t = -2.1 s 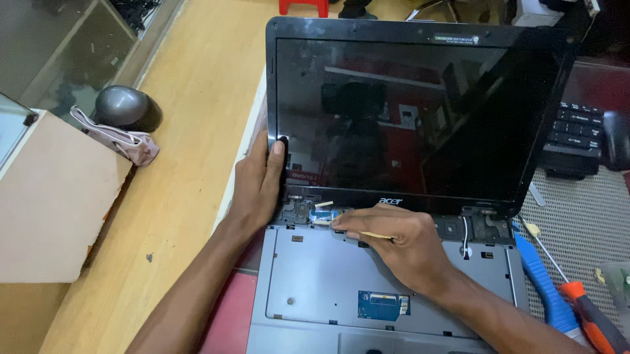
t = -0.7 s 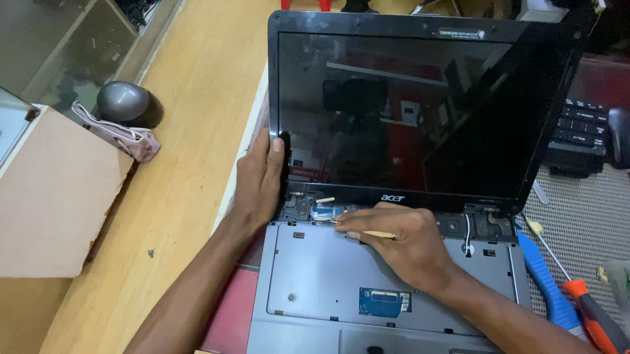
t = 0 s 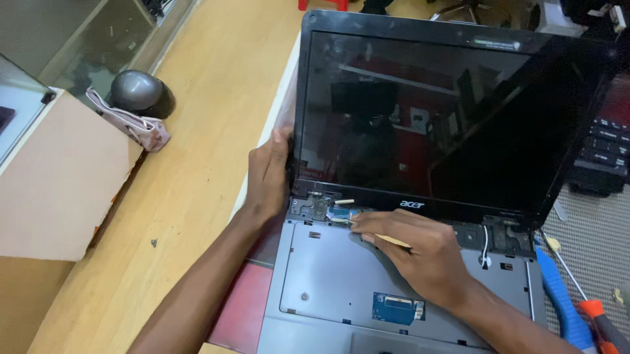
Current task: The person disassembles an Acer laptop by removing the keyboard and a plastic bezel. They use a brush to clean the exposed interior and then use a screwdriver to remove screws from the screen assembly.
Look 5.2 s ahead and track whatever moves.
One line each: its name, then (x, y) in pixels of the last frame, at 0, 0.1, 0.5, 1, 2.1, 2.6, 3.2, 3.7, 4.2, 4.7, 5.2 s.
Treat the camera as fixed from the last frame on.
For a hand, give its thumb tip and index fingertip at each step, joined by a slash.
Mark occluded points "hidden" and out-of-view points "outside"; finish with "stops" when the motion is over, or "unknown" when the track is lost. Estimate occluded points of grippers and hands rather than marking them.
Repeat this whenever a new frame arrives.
small yellow and red screwdriver: (384, 238) (383, 237) (382, 239) (386, 242) (617, 271) hidden hidden hidden hidden (527, 244) (522, 251)
left hand: (278, 137)/(312, 142) (277, 137)/(312, 141) (282, 138)/(311, 139) (288, 140)/(296, 165) (305, 149)/(294, 166) (311, 154)/(296, 169) (307, 156)/(300, 158) (310, 155)/(301, 156) (310, 154)/(299, 156) (308, 154)/(295, 167) (310, 154)/(290, 172)
right hand: (369, 244)/(355, 231) (366, 247)/(355, 233) (362, 248)/(351, 236) (366, 238)/(356, 238) (612, 287)/(619, 292) (590, 286)/(576, 274) (602, 268)/(612, 272) (615, 270)/(615, 277) (586, 259)/(590, 265) (521, 254)/(527, 253) (516, 255)/(520, 257)

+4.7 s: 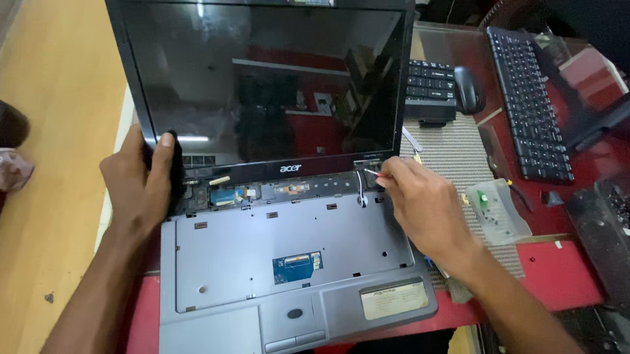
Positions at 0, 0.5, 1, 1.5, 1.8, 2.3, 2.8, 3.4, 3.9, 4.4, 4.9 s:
small yellow and red screwdriver: (384, 177) (383, 184) (370, 184) (370, 187) (368, 192) (402, 189) (396, 172) (465, 168) (449, 184) stops
orange and black screwdriver: (449, 206) (449, 206) (449, 206) (449, 206) (449, 206) (449, 206) (449, 206) (449, 206) (442, 202) (455, 196) (505, 173)
thin white antenna cable: (360, 185) (360, 185) (361, 185) (350, 182) (350, 181) (365, 184) (378, 173) (383, 186) stops
left hand: (165, 142)/(157, 159) (166, 141)/(150, 166) (166, 141)/(161, 152) (167, 142)/(164, 135) (170, 142)/(162, 155) (167, 141)/(163, 156) (167, 142)/(165, 132) (166, 144)/(163, 155) (170, 143)/(168, 150) (171, 146)/(160, 162) (171, 145)/(169, 148)
right hand: (382, 186)/(386, 185) (379, 189)/(383, 189) (364, 189)/(371, 185) (351, 190)/(351, 183) (359, 191)/(351, 187) (382, 195)/(379, 192) (389, 171)/(382, 185) (457, 181)/(461, 160) (439, 227)/(448, 203) (463, 210)/(463, 201) (545, 140)/(555, 128)

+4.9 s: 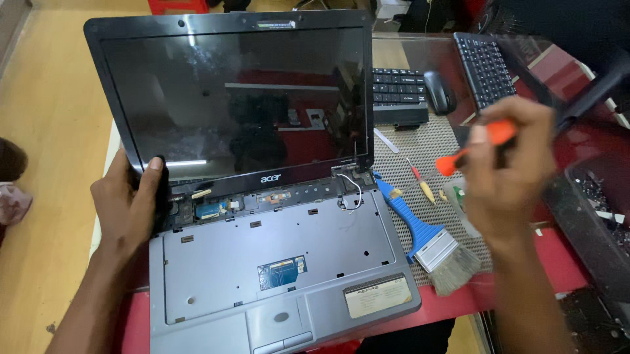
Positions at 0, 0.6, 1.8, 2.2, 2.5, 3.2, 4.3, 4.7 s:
orange and black screwdriver: (448, 165) (420, 153) (407, 149) (385, 148) (398, 153) (398, 151) stops
left hand: (154, 167)/(153, 169) (143, 164)/(151, 173) (145, 167)/(149, 177) (140, 166)/(142, 174) (142, 166)/(147, 174) (138, 166)/(146, 177) stops
right hand: (488, 133)/(495, 121) (448, 130)/(458, 123) (402, 141)/(418, 130) (394, 146)/(389, 139) (426, 158)/(394, 136) (417, 149)/(405, 125) (419, 152)/(401, 121) (437, 141)/(400, 125)

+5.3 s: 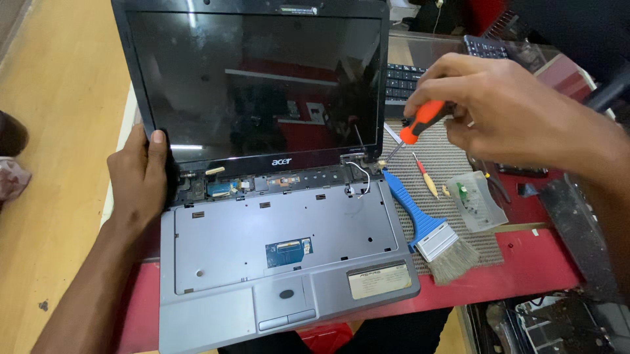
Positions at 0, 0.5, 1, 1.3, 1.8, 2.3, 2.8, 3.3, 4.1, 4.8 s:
orange and black screwdriver: (409, 135) (414, 137) (417, 131) (448, 118) (458, 162) (478, 129) (176, 157) (144, 159) (142, 158) (93, 173)
left hand: (157, 138)/(158, 155) (157, 138)/(152, 162) (157, 139)/(159, 153) (158, 139)/(157, 157) (158, 138)/(152, 162) (159, 139)/(154, 157) (148, 138)/(173, 122) (141, 134)/(167, 111) (141, 136)/(168, 116) (147, 141)/(173, 131)
right hand: (438, 135)/(414, 116) (439, 137)/(418, 112) (455, 131)/(430, 110) (468, 118)/(466, 93) (477, 171)/(462, 158) (482, 161)/(487, 135) (184, 136)/(184, 110) (146, 138)/(144, 116) (146, 136)/(142, 112) (72, 154)/(109, 144)

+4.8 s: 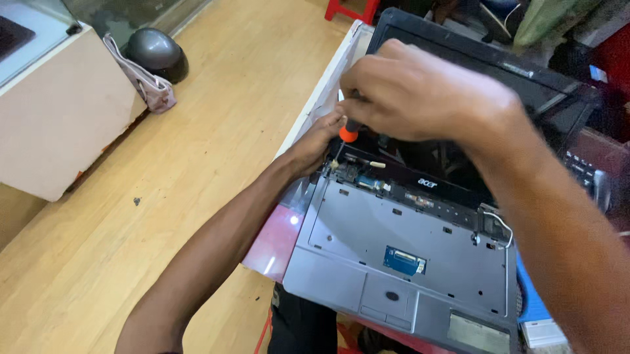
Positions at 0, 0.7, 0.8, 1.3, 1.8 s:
left hand: (353, 124)/(365, 124) (357, 129)/(365, 119) (354, 121)/(370, 112) (352, 117)/(364, 124) (352, 119)/(368, 118)
right hand: (348, 114)/(370, 118) (359, 134)/(353, 119) (359, 114)/(354, 112) (352, 132)/(355, 114) (357, 138)/(359, 118)

